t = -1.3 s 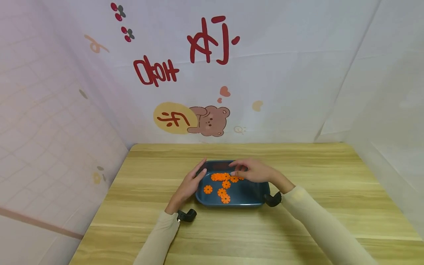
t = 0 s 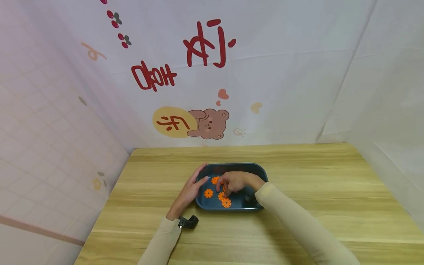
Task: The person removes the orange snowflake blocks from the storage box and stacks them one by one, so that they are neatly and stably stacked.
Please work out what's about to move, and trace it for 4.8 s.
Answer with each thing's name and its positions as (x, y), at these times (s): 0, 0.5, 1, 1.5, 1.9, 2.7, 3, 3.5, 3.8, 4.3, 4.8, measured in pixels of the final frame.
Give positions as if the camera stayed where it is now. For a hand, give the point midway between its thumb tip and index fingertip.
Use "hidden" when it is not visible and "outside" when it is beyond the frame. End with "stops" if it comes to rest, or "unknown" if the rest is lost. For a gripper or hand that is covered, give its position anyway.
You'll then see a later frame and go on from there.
orange snowflake block: (223, 197) (223, 197) (223, 196) (222, 194) (223, 193) (226, 185) (234, 176) (252, 167) (267, 165) (281, 177) (286, 185)
right hand: (221, 197) (222, 198) (221, 196) (221, 195) (223, 193) (228, 184) (233, 175) (254, 166) (270, 164) (285, 176) (291, 183)

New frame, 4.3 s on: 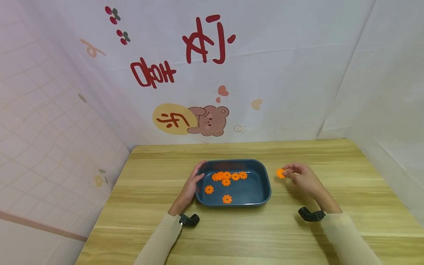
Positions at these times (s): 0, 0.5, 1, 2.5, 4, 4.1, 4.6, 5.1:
orange snowflake block: (281, 174) (286, 181) (287, 182) hidden (285, 183) stops
right hand: (285, 172) (291, 180) (291, 180) (254, 168) (226, 197) (225, 197) (226, 199) (229, 201)

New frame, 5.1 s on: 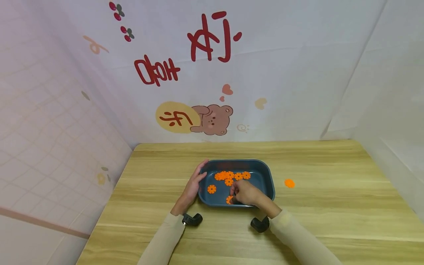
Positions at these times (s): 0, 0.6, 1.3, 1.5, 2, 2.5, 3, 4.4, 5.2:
orange snowflake block: (230, 199) (230, 197) (233, 185) (237, 181) (246, 174) (263, 169) (282, 170) (290, 183) (290, 183)
right hand: (232, 201) (234, 198) (230, 185) (234, 182) (244, 176) (261, 172) (282, 172) (289, 186) (289, 186)

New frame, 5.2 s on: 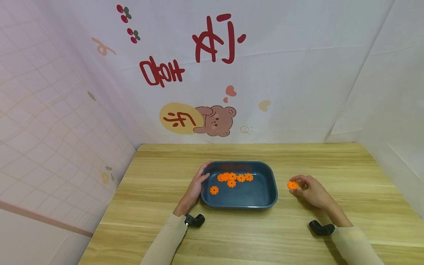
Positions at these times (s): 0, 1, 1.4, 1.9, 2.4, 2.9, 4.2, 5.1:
right hand: (292, 187) (290, 177) (276, 166) (242, 169) (220, 179) (215, 186) (217, 192) (218, 189)

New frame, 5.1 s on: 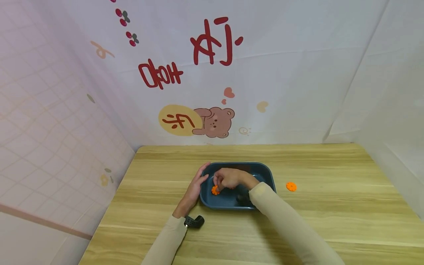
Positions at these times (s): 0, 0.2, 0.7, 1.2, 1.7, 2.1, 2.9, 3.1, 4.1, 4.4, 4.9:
orange snowflake block: (215, 190) (216, 187) (222, 179) (231, 176) (243, 174) (256, 170) (286, 173) (292, 176) (292, 186) stops
right hand: (217, 190) (217, 187) (221, 180) (230, 178) (243, 177) (256, 174) (287, 176) (292, 179) (294, 188) stops

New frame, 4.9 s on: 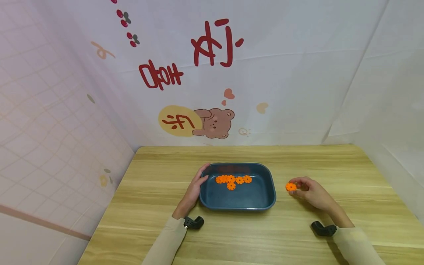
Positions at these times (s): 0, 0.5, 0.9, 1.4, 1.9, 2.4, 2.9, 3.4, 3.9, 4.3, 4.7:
right hand: (292, 189) (291, 189) (291, 189) (291, 183) (270, 170) (240, 176) (230, 187) stops

